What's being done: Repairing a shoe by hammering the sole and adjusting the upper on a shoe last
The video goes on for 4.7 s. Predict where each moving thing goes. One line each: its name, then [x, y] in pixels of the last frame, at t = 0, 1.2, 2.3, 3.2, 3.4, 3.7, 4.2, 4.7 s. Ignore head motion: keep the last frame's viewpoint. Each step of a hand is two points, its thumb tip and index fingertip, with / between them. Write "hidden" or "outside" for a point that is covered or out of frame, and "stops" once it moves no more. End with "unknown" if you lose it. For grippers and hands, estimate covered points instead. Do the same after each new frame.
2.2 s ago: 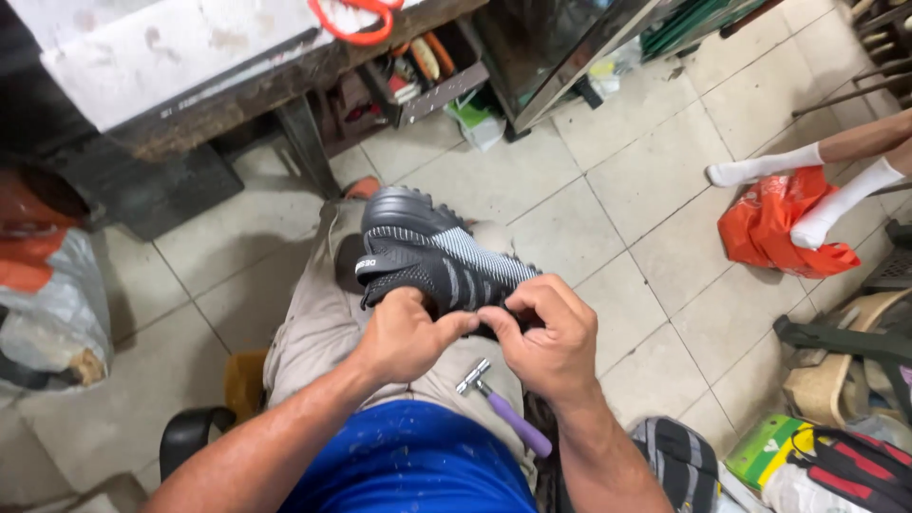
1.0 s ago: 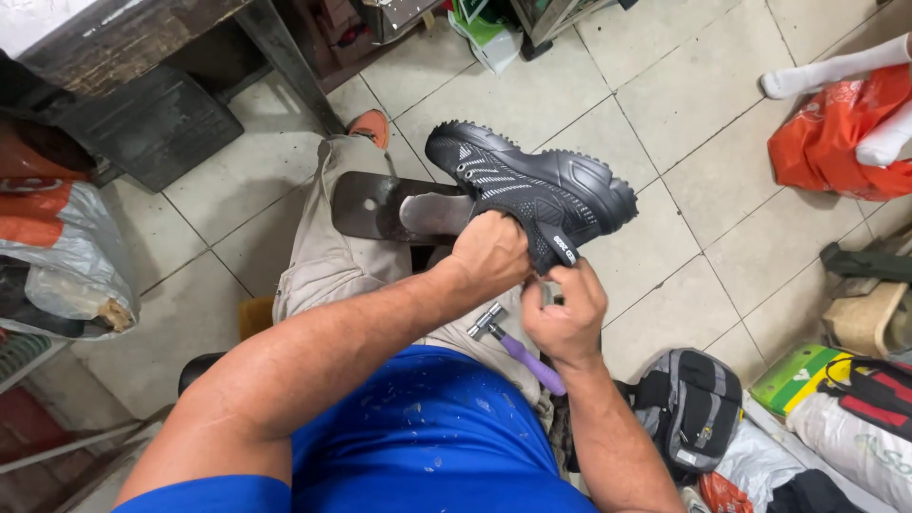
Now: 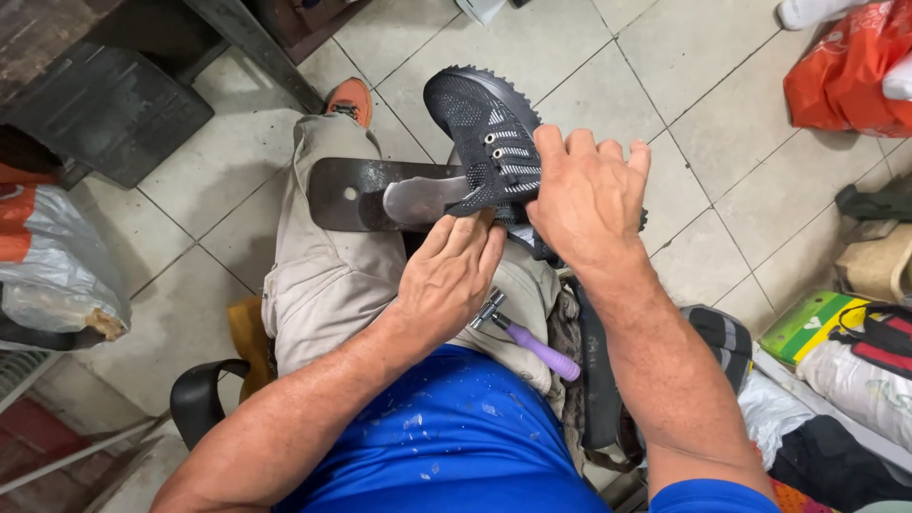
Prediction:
metal punch rod: hidden hidden hidden outside outside outside outside [510, 198]
left hand: [486, 253]/[502, 223] [484, 236]/[488, 212] [474, 233]/[485, 205] [494, 234]/[487, 239] [496, 232]/[488, 240] [494, 233]/[481, 235] [487, 231]/[482, 235] [485, 235]/[483, 229]
right hand: [552, 193]/[549, 152] [535, 171]/[528, 148] [524, 175]/[524, 136] [479, 159]/[483, 61] [397, 32]/outside outside unknown

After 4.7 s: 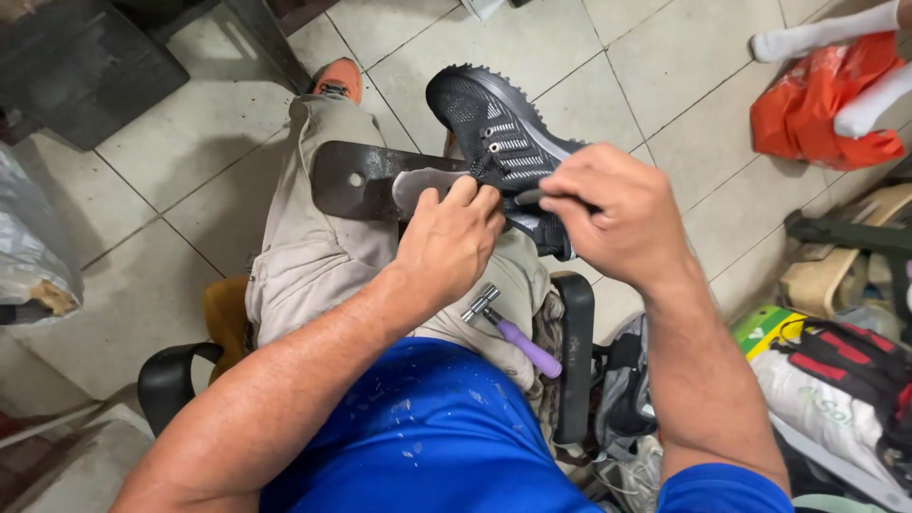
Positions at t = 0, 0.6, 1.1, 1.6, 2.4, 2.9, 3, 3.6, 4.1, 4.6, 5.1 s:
black knit sneaker: [520, 150] [514, 145] [513, 144] [515, 138] [540, 155] [526, 146] [525, 151] [527, 156] [528, 150] [530, 166] [516, 159]
small hammer with purple handle: [510, 331] [510, 331] [510, 331] [510, 331] [515, 332] [632, 227] [614, 226] [574, 218] [631, 216] outside hidden
metal punch rod: [539, 197] [529, 177] [521, 177] [509, 184] [521, 181] [517, 179] [517, 182] [522, 186] [517, 180] [520, 192] [519, 196]
left hand: [491, 231]/[489, 225] [488, 224]/[485, 219] [490, 224]/[485, 220] [499, 223]/[497, 212] [494, 224]/[517, 185] [491, 220]/[511, 191] [492, 221]/[509, 193] [491, 224]/[511, 194] [492, 223]/[513, 187] [493, 229]/[515, 190] [490, 225]/[500, 205]
right hand: [541, 186]/[543, 190] [534, 167]/[539, 164] [524, 169]/[532, 165] [512, 175]/[516, 181] [510, 344]/[513, 318] [632, 278]/[645, 222] [624, 262]/[634, 215] [619, 255]/[616, 214] [627, 256]/[634, 205] outside outside

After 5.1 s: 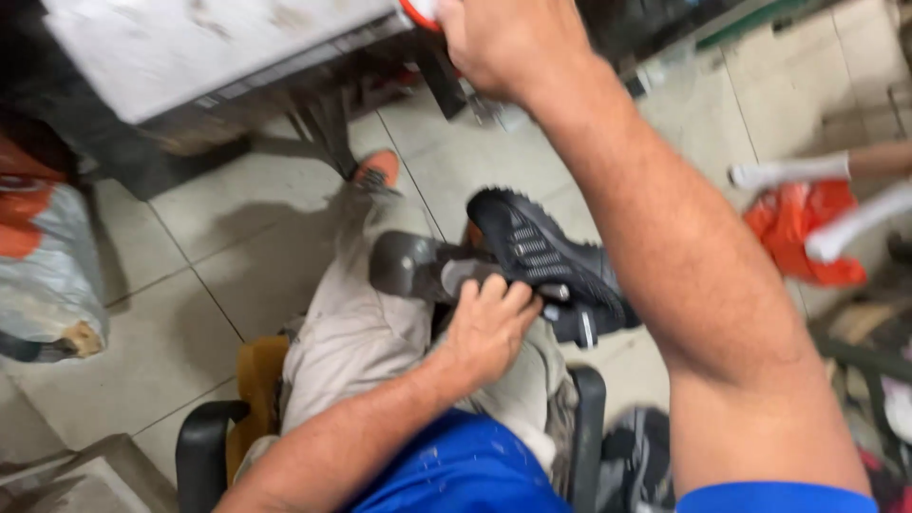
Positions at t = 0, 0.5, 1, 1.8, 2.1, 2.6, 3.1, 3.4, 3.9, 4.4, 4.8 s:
black knit sneaker: [556, 264] [539, 252] [539, 248] [568, 268] [570, 272] [673, 267] [620, 348] [585, 334] [556, 297] [562, 284] [550, 268]
metal punch rod: [551, 292] [550, 294] [535, 343] [510, 424] stops
left hand: [529, 317]/[538, 300] [524, 322]/[534, 306] [523, 324]/[527, 320] [525, 323]/[534, 315] [533, 313]/[529, 312] [636, 301]/[639, 280] [615, 329]/[601, 293] [576, 319]/[558, 269] [543, 292]/[524, 242] [545, 294]/[534, 238] [549, 297]/[531, 247]
right hand: outside [559, 302]/[547, 273] [558, 320]/[550, 307] [542, 370]/[565, 361] [562, 297]/[581, 284] [688, 321]/[704, 250] [647, 355]/[630, 315] [601, 351]/[594, 311] [566, 307]/[570, 274] [562, 296]/[565, 272] [550, 287]/[572, 266]

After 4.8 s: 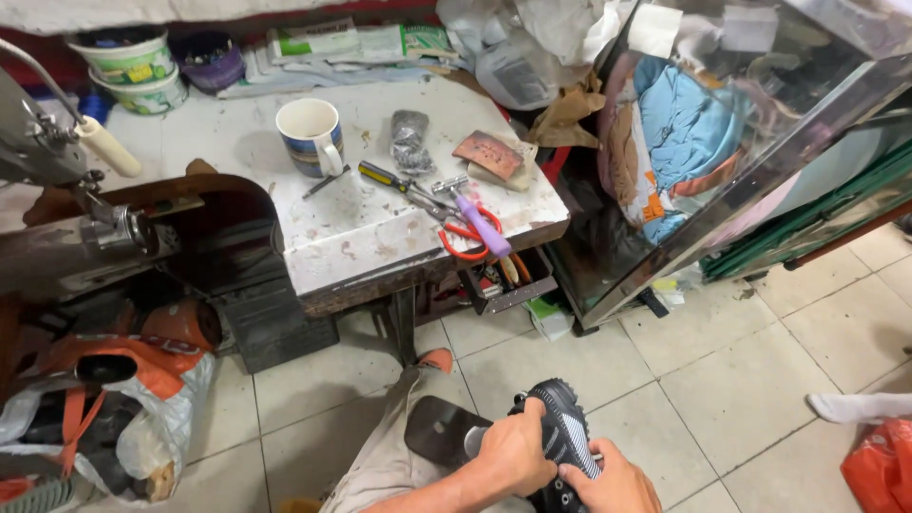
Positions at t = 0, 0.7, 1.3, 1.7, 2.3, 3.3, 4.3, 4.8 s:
small hammer with purple handle: [473, 217] [473, 217] [465, 198] [585, 347] outside outside [573, 511] outside
left hand: [553, 468]/[537, 418] [538, 469]/[545, 443] [544, 457]/[540, 430] [547, 468]/[545, 440] [535, 476]/[541, 436] [536, 477]/[538, 433] stops
right hand: [563, 468]/[589, 453] [526, 507]/[527, 483] [468, 209]/[491, 214] [561, 365]/[566, 374] outside outside outside outside

